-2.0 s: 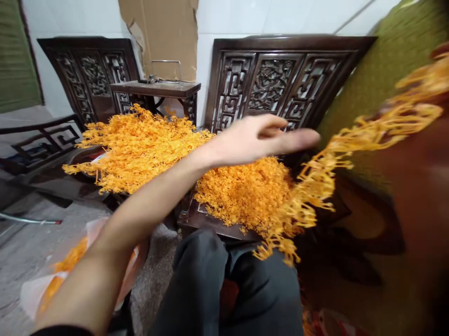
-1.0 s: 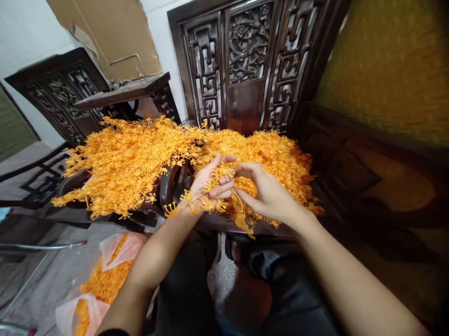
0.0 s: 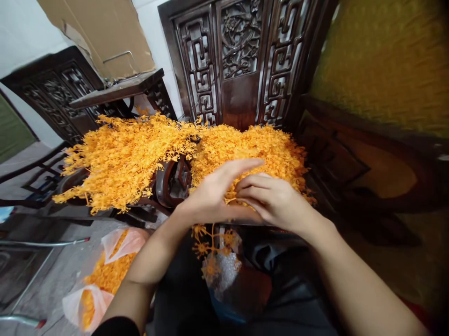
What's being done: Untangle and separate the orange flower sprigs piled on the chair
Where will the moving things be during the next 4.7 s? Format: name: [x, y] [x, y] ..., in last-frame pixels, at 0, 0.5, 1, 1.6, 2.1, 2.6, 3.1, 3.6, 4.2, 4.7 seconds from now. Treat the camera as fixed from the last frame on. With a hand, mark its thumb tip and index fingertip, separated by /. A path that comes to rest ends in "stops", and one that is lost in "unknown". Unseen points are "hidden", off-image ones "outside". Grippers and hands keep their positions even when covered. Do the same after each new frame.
orange plastic flower sprig: [219, 229] [253, 203] [247, 201] [225, 203] [225, 196] [230, 191] [251, 162] [255, 149] [251, 156] [239, 157]
left hand: [258, 208]/[263, 163] [250, 204]/[252, 200] [238, 210]/[231, 212] [224, 213]/[223, 206] [220, 203]/[214, 197] [225, 199]/[220, 193] [244, 184]/[235, 176] [251, 181]/[247, 171] [247, 171]/[251, 179] [229, 165]/[227, 172]
right hand: [244, 196]/[237, 199] [271, 199]/[262, 201] [273, 199]/[265, 203] [238, 203]/[218, 181] [227, 202]/[225, 186] [236, 189]/[241, 192] [245, 164]/[253, 171] [241, 161]/[248, 170] [233, 177]/[245, 184] [249, 163]/[250, 149]

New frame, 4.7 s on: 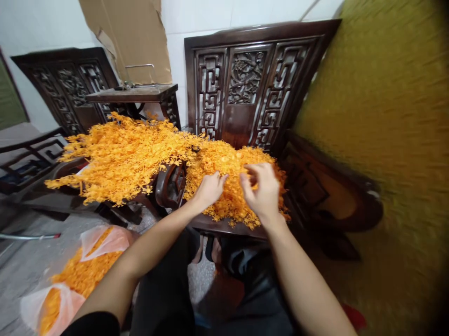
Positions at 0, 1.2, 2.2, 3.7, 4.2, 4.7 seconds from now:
orange plastic flower sprig: [235, 170] [234, 179] [228, 178] [223, 189] [224, 177] [224, 176]
left hand: [225, 176]/[222, 181] [221, 175]/[215, 185] [221, 184]/[209, 193] [218, 194]/[204, 201] [212, 173]/[206, 183] [211, 175]/[203, 186]
right hand: [243, 175]/[245, 164] [242, 158]/[248, 151] [244, 162]/[238, 164] [219, 173]/[225, 177] [240, 160]/[239, 165] [244, 156]/[244, 161]

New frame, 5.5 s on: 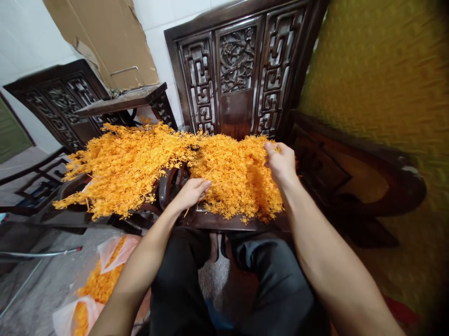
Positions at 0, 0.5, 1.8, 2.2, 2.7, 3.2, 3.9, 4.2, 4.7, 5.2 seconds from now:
orange plastic flower sprig: [232, 177] [226, 183] [228, 180] [225, 183] [217, 176] [215, 174] [217, 164] stops
left hand: [214, 182]/[204, 193] [221, 188]/[210, 197] [212, 186]/[200, 198] [216, 187]/[202, 198] [207, 169]/[203, 182] [208, 165]/[206, 179] [201, 165]/[200, 176] [198, 163]/[196, 174] [208, 168]/[205, 179] [206, 167]/[202, 178]
right hand: [256, 146]/[257, 155] [218, 187]/[217, 184] [245, 152]/[251, 161] [227, 163]/[234, 166] [226, 171]/[226, 172] [219, 171]/[219, 170] [235, 156]/[233, 159] [232, 158]/[236, 160] [228, 163]/[232, 165] [225, 160]/[227, 161]

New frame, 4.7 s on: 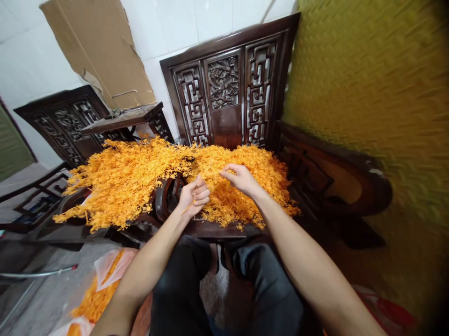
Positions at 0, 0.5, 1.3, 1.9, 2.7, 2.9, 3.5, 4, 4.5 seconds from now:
orange plastic flower sprig: [212, 174] [209, 174] [208, 175] [204, 173] [208, 179] [212, 185] [209, 189] [206, 185] [218, 188]
left hand: [201, 176]/[198, 186] [199, 175]/[196, 185] [198, 172]/[195, 182] [195, 173]/[193, 187] [212, 182]/[207, 184] [213, 182]/[207, 183] [209, 183]/[199, 182] [203, 179]/[193, 179] [215, 184]/[207, 185]
right hand: [219, 170]/[224, 172] [216, 168]/[218, 169] [213, 173]/[215, 178] [220, 178]/[220, 179] [220, 163]/[224, 155] [217, 170]/[210, 174] [221, 189]/[223, 184] [239, 193]/[239, 188] [241, 187]/[241, 174]

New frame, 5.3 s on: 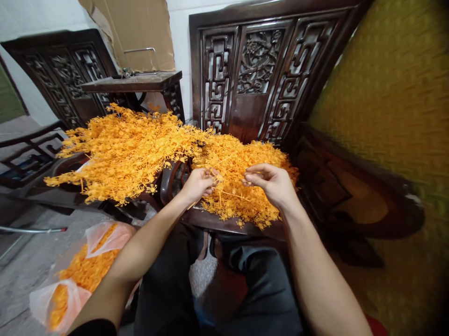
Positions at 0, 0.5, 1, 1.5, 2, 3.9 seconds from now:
orange plastic flower sprig: [226, 190] [222, 187] [223, 183] [230, 182] [237, 194] hidden
left hand: [222, 181]/[216, 176] [222, 185]/[215, 188] [220, 183]/[214, 187] [223, 178]/[214, 179] [234, 179]/[225, 179] [268, 222]/[262, 218]
right hand: [248, 176]/[250, 171] [241, 167]/[241, 176] [230, 170]/[230, 179] [258, 163]/[259, 161] [271, 143]/[270, 141] [291, 272]/[298, 266]

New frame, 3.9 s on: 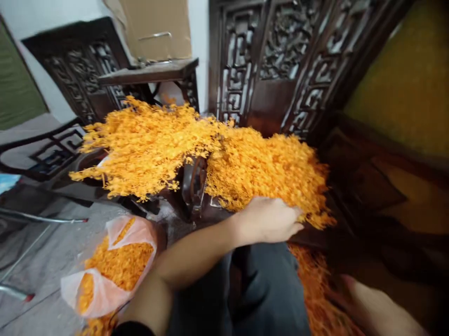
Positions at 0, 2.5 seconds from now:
left hand: [307, 226]/[296, 220] [188, 123]/[191, 124]
right hand: [328, 280]/[336, 274] [222, 122]/[224, 117]

